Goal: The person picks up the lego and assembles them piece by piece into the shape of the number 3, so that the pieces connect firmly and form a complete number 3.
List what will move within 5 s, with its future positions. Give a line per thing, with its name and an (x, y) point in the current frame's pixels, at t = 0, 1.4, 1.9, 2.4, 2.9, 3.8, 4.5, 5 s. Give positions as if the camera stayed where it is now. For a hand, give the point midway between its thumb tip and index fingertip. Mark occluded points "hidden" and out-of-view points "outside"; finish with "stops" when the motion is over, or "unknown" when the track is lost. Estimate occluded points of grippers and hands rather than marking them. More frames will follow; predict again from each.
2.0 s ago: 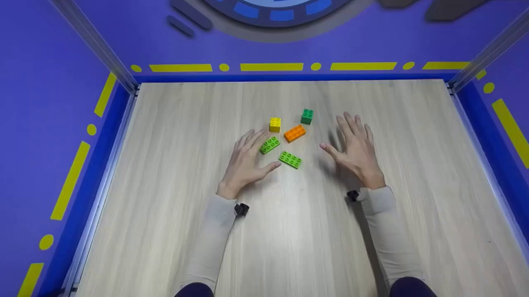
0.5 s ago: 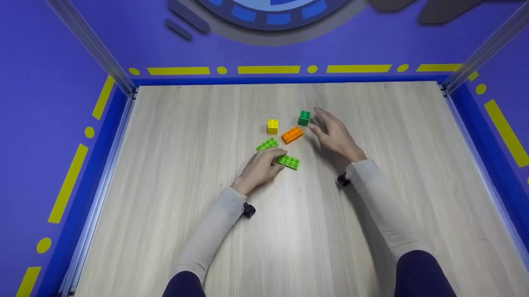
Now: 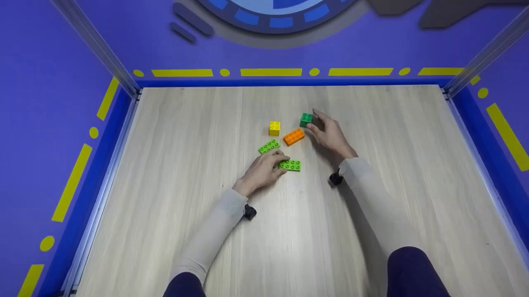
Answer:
light green flat lego plate: (289, 165) (290, 176) stops
dark green square lego brick: (306, 120) (306, 120) (307, 121) (308, 123) (311, 128) (312, 140) (309, 145) (307, 148)
left hand: (291, 167) (292, 179) stops
right hand: (313, 120) (311, 122) (312, 121) (312, 125) (317, 130) (317, 142) (313, 147) (311, 151)

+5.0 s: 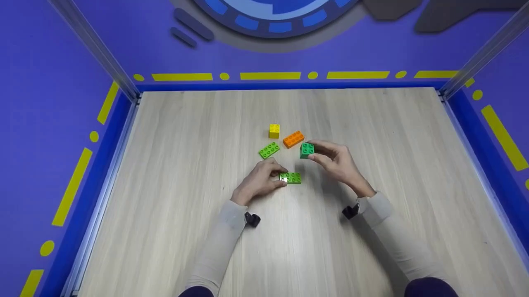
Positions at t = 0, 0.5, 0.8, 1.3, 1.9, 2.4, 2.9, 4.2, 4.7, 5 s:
dark green square lego brick: (307, 150) (306, 153) (305, 154) (304, 157) (301, 161) (300, 164) (298, 166) (297, 172) stops
right hand: (311, 153) (310, 156) (310, 157) (308, 160) (305, 164) (304, 167) (303, 169) (300, 174) stops

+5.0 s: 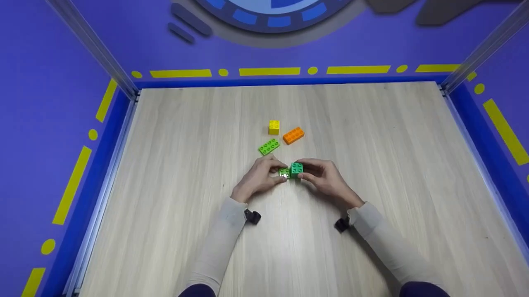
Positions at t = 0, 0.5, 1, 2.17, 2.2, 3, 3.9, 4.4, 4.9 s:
right hand: (300, 172) (300, 172) (299, 172) (300, 173) (300, 173) (299, 173) (300, 169) (301, 164) (300, 157)

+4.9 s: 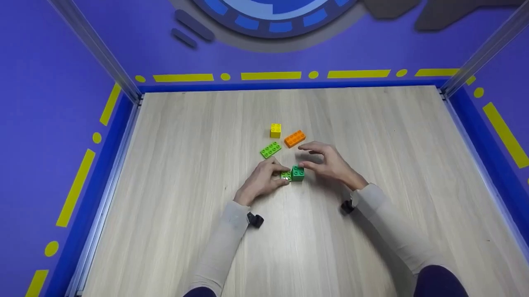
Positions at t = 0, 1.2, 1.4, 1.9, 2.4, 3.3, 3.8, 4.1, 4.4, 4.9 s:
right hand: (302, 160) (300, 146) (300, 144) (300, 140) (299, 139) (298, 140) (299, 140) (300, 141) (301, 140) (304, 140)

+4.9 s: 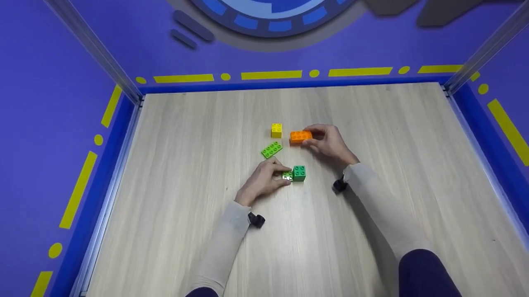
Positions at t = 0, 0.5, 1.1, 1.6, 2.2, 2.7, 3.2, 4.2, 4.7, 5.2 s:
orange rectangular lego brick: (301, 137) (305, 133) (306, 134) (306, 137) (304, 143) (302, 147) (301, 151) (297, 161) (296, 165) (295, 167)
right hand: (306, 139) (311, 135) (313, 136) (312, 140) (310, 146) (307, 152) (306, 155) (302, 165) (301, 168) (300, 171)

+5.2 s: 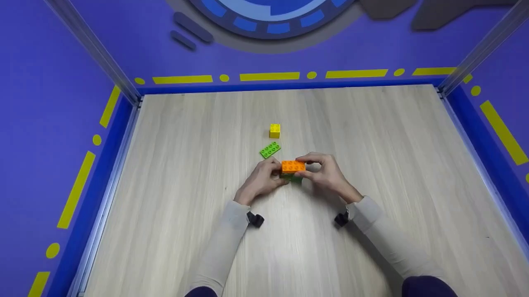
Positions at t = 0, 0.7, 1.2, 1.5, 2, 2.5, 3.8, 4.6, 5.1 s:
left hand: (289, 181) (290, 180) (291, 180) (290, 179) (291, 180) (291, 180) (287, 176) (276, 149) (276, 135)

